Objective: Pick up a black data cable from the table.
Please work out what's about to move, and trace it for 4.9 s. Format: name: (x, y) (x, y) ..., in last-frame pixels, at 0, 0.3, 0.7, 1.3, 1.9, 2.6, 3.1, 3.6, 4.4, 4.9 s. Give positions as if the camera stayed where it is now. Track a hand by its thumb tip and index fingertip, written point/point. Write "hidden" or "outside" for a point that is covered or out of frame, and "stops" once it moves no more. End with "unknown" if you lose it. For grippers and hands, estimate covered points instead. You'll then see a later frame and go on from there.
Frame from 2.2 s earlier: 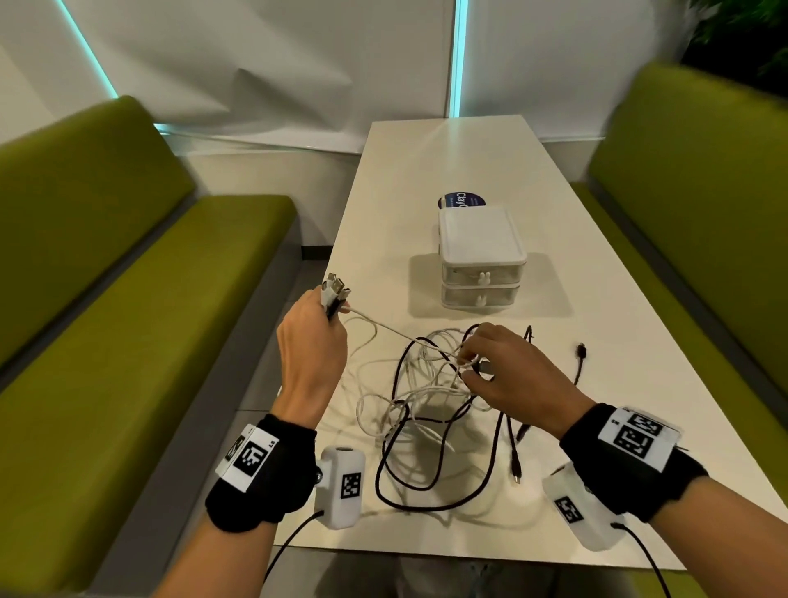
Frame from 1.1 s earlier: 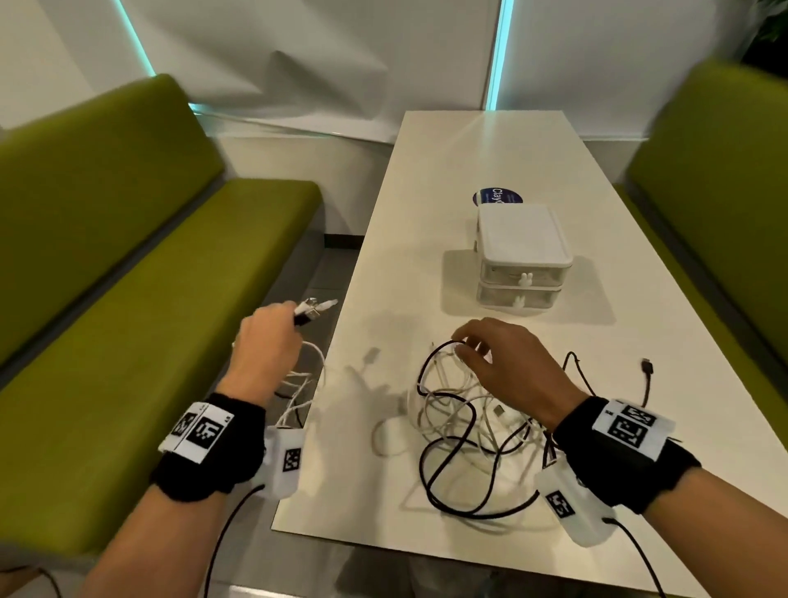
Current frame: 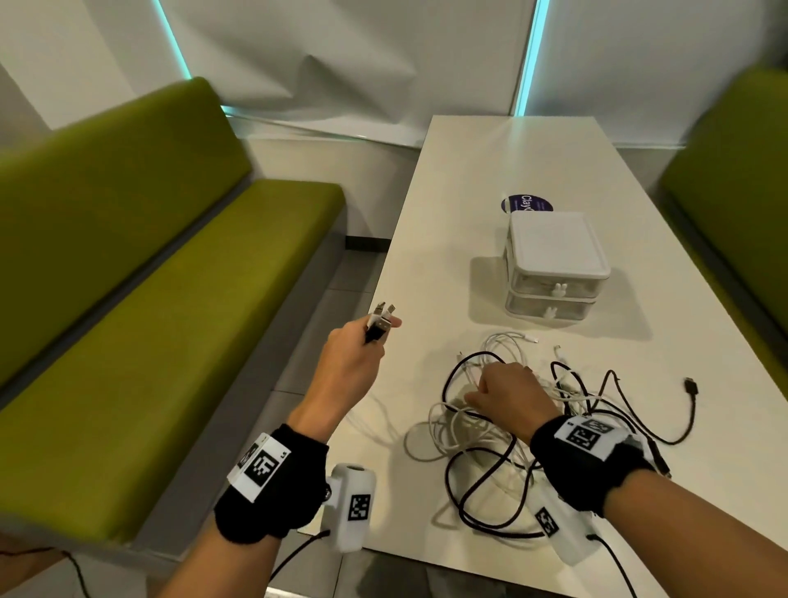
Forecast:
bundle of white and black cables: (377, 325) (407, 333) (444, 320) (484, 328) (490, 326) (490, 331) (482, 336) (478, 336) (408, 289) (443, 295)
white headphone cable: (465, 413) (473, 407) (534, 391) (564, 394) (561, 397) (546, 403) (533, 411) (519, 411) (474, 400) (522, 376)
left hand: (377, 325)/(400, 322) (410, 330)/(429, 336) (460, 307)/(482, 344) (509, 320)/(509, 332) (530, 314)/(543, 315) (524, 317)/(546, 333) (495, 346)/(507, 370) (490, 357)/(518, 367) (435, 266)/(442, 318) (472, 280)/(483, 327)
right hand: (473, 396)/(490, 403) (485, 391)/(499, 397) (530, 361)/(531, 355) (542, 366)/(555, 365) (519, 363)/(534, 363) (510, 365)/(506, 369) (502, 343)/(482, 311) (491, 344)/(486, 311) (443, 406)/(442, 413) (514, 372)/(514, 372)

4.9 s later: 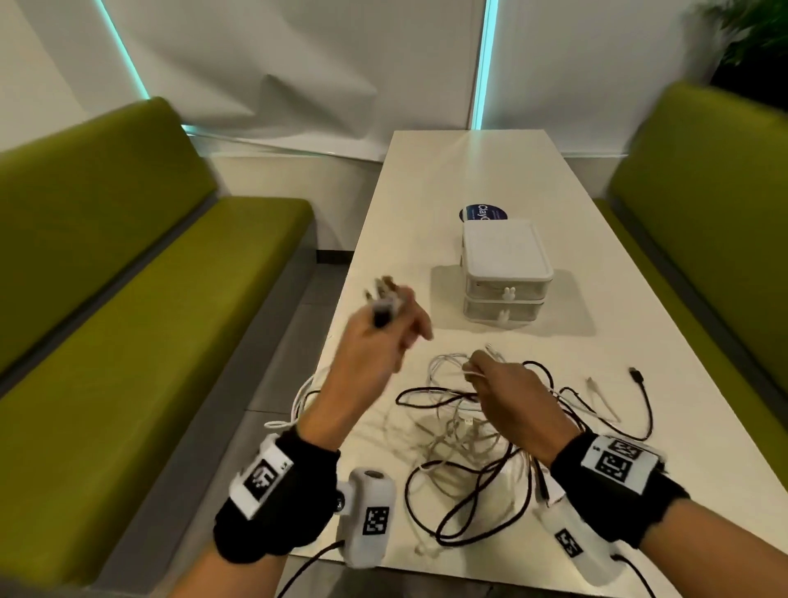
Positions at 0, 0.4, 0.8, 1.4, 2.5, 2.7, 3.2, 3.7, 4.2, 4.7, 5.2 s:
bundle of white and black cables: (384, 305) (438, 334) (400, 336) (458, 365) (472, 385) (441, 351) (369, 302) (472, 372) (409, 312) (473, 360) (376, 291)
white headphone cable: (456, 376) (488, 314) (447, 359) (468, 387) (470, 404) (459, 387) (433, 336) (457, 377) (450, 348) (442, 375) (421, 292)
left hand: (410, 288)/(423, 333) (458, 330)/(473, 315) (406, 334)/(423, 347) (456, 371)/(469, 378) (454, 393)/(465, 384) (438, 361)/(446, 356) (376, 301)/(387, 320) (456, 382)/(484, 363) (424, 310)/(447, 317) (448, 367)/(485, 326) (379, 297)/(391, 312)
right hand: (466, 374)/(466, 374) (490, 305)/(490, 324) (463, 379)/(473, 419) (457, 382)/(490, 412) (457, 400)/(482, 410) (474, 394)/(517, 423) (481, 360)/(523, 396) (483, 368)/(495, 392) (482, 384)/(515, 416) (482, 353)/(504, 385) (510, 376)/(537, 416)

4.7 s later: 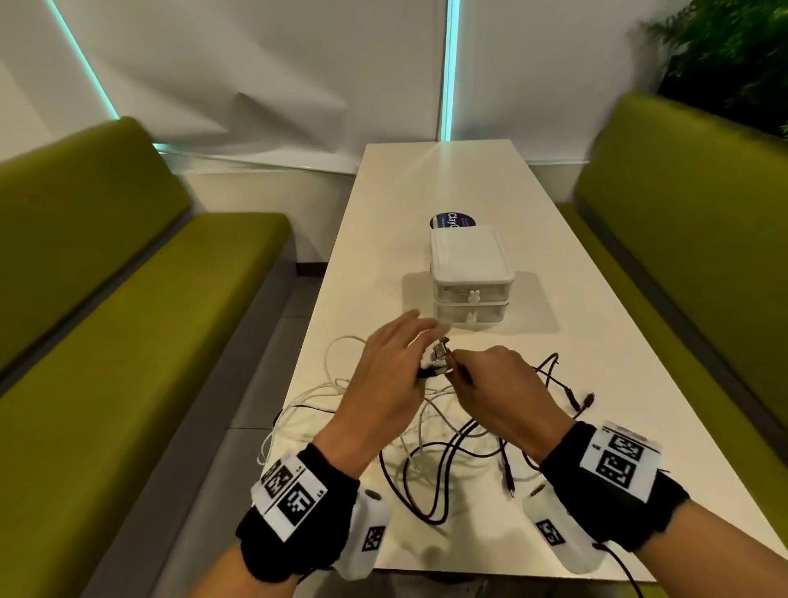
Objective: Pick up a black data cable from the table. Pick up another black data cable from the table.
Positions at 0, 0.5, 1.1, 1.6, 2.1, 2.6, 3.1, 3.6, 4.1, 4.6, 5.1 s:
bundle of white and black cables: (435, 360) (338, 299) (244, 325) (229, 330) (213, 314) (36, 331) (117, 331) (320, 345) (445, 361) (450, 363) (429, 348)
white headphone cable: (406, 376) (381, 298) (257, 390) (243, 409) (266, 385) (217, 397) (139, 447) (236, 440) (327, 433) (320, 436) (316, 427)
thin black data cable: (548, 382) (548, 382) (548, 382) (548, 382) (548, 382) (548, 382) (548, 382) (548, 382) (548, 382) (536, 409) (468, 361)
left hand: (412, 369)/(445, 328) (342, 305)/(352, 318) (250, 322)/(253, 336) (244, 321)/(265, 333) (241, 299)/(275, 322) (72, 310)/(117, 330) (139, 312)/(173, 335) (334, 332)/(353, 362) (462, 352)/(476, 388) (468, 356)/(481, 392) (451, 335)/(471, 370)
right hand: (442, 353)/(465, 382) (470, 374)/(499, 411) (433, 387)/(466, 416) (423, 382)/(452, 410) (280, 400)/(293, 377) (282, 368)/(293, 377) (282, 373)/(295, 381) (423, 366)/(428, 381) (601, 396)/(596, 401) (602, 421)/(598, 426) (518, 368)/(515, 370)

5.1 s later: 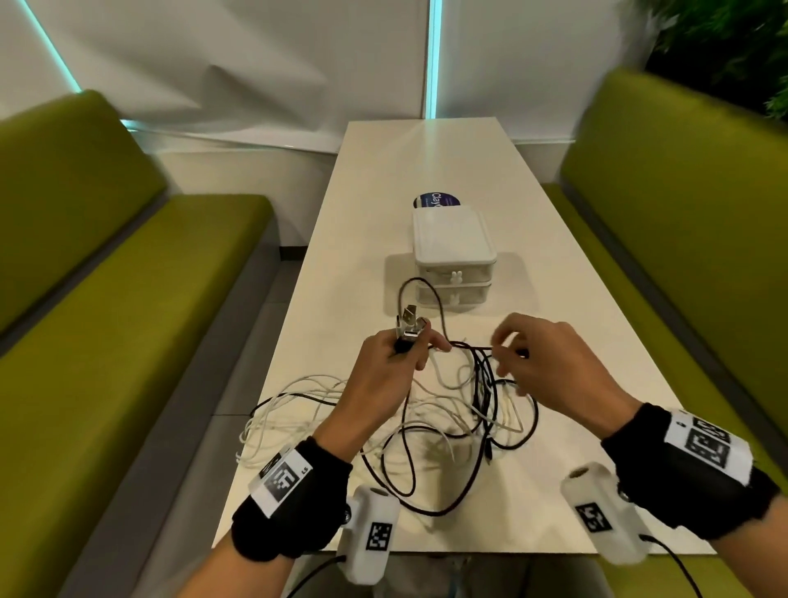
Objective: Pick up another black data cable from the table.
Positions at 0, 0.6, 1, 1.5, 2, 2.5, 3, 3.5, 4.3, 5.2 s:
bundle of white and black cables: (408, 330) (391, 344) (386, 348) (379, 346) (370, 346) (296, 313) (191, 284) (361, 342) (277, 312) (255, 298)
white headphone cable: (289, 413) (270, 412) (266, 414) (262, 413) (258, 410) (245, 402) (243, 404) (242, 406) hidden hidden
thin black data cable: (449, 343) (353, 337) (348, 382) (345, 381) (349, 387) (347, 385) (318, 345) (366, 347) (338, 321) (335, 327)
left hand: (429, 317)/(451, 352) (406, 342)/(416, 370) (395, 358)/(400, 365) (390, 354)/(401, 384) (384, 355)/(375, 378) (326, 291)/(322, 341) (219, 246)/(231, 308) (365, 344)/(388, 334) (282, 307)/(304, 305) (269, 287)/(286, 301)
right hand: (499, 349)/(495, 351) (405, 321)/(422, 321) (393, 328)/(383, 325) (399, 336)/(382, 309) (356, 352)/(359, 291) (332, 391)/(327, 380) (375, 350)/(386, 359) (375, 326)/(385, 346) (394, 350)/(420, 367) (386, 372)/(419, 401)

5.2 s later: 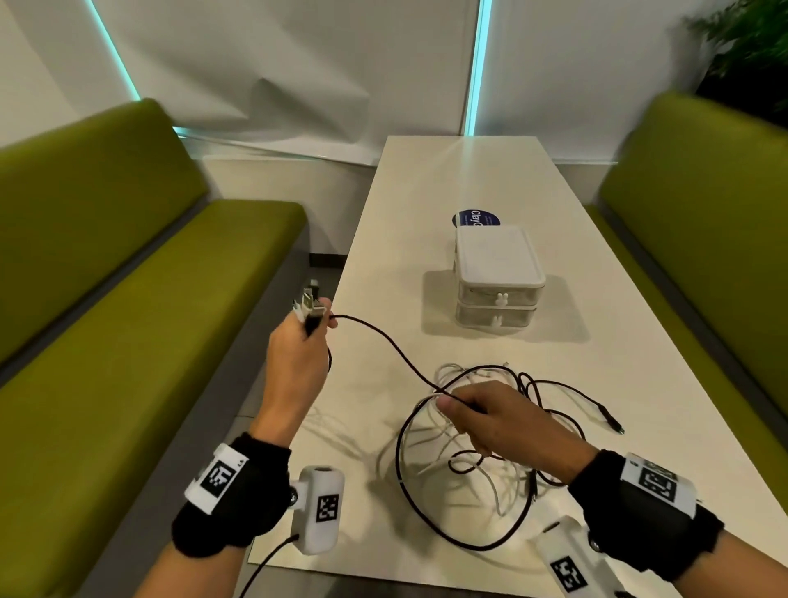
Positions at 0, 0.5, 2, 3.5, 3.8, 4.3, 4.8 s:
bundle of white and black cables: (308, 311) (414, 367) (419, 365) (434, 388) (384, 358) (278, 340) (203, 356)
thin black data cable: (394, 348) (420, 389) (444, 376) (336, 386) (405, 360) (299, 356) (230, 389)
left hand: (322, 301)/(338, 315) (401, 373)/(446, 358) (411, 374)/(432, 384) (415, 394)/(445, 374) (368, 364)/(390, 362) (277, 350)/(282, 352) (202, 379)/(203, 381)
right hand: (436, 396)/(470, 429) (432, 383)/(440, 415) (453, 386)/(481, 410) (449, 385)/(463, 410) (442, 384)/(455, 405) (430, 391)/(427, 365) (414, 409)/(412, 414)

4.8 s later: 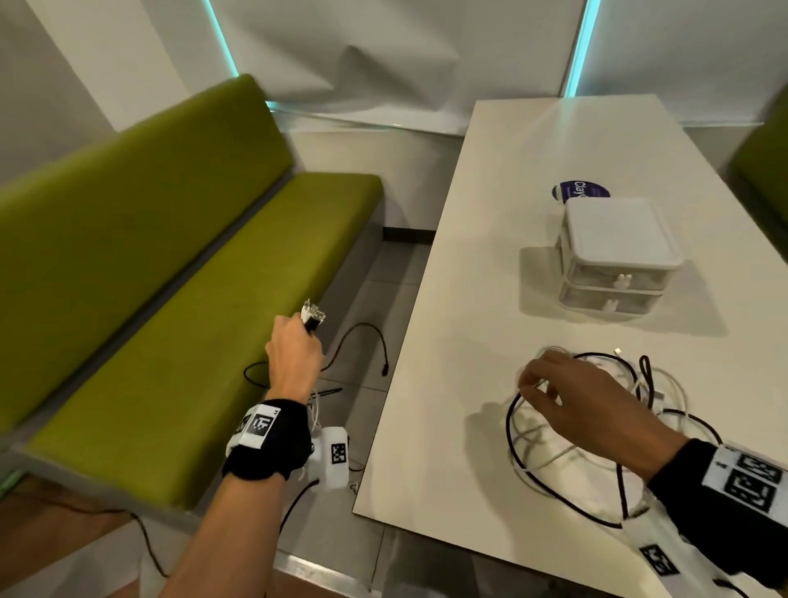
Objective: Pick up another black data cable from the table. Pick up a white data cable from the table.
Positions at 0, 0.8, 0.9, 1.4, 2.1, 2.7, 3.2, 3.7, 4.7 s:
bundle of white and black cables: (310, 318) (499, 308) (533, 320) (588, 352) (609, 395) (575, 365) (561, 355) (553, 353) (487, 308)
thin black data cable: (332, 351) (426, 365) (438, 368) (462, 379) (450, 379) (447, 382) (449, 394) (445, 394) (422, 381)
thick black data cable: (581, 438) (581, 438) (581, 438) (610, 436) (613, 388) (585, 417) (594, 407) (593, 411) (551, 384)
tangled white data cables: (566, 419) (566, 419) (566, 419) (566, 419) (587, 370) (595, 398) (597, 407) (614, 404) (572, 391)
left hand: (308, 340)/(310, 341) (507, 309)/(537, 324) (543, 320)/(573, 337) (607, 353)/(628, 373) (638, 409)/(643, 433) (629, 375)/(612, 380) (598, 344)/(611, 370) (593, 349)/(594, 378) (527, 302)/(558, 312)
right hand: (523, 390)/(520, 395) (685, 366)/(681, 374) (700, 391)/(695, 400) (665, 485)/(648, 486) (645, 343)/(652, 331) (600, 382)/(613, 327) (593, 365)/(599, 318) (580, 378)/(594, 301) (589, 403)/(588, 414)

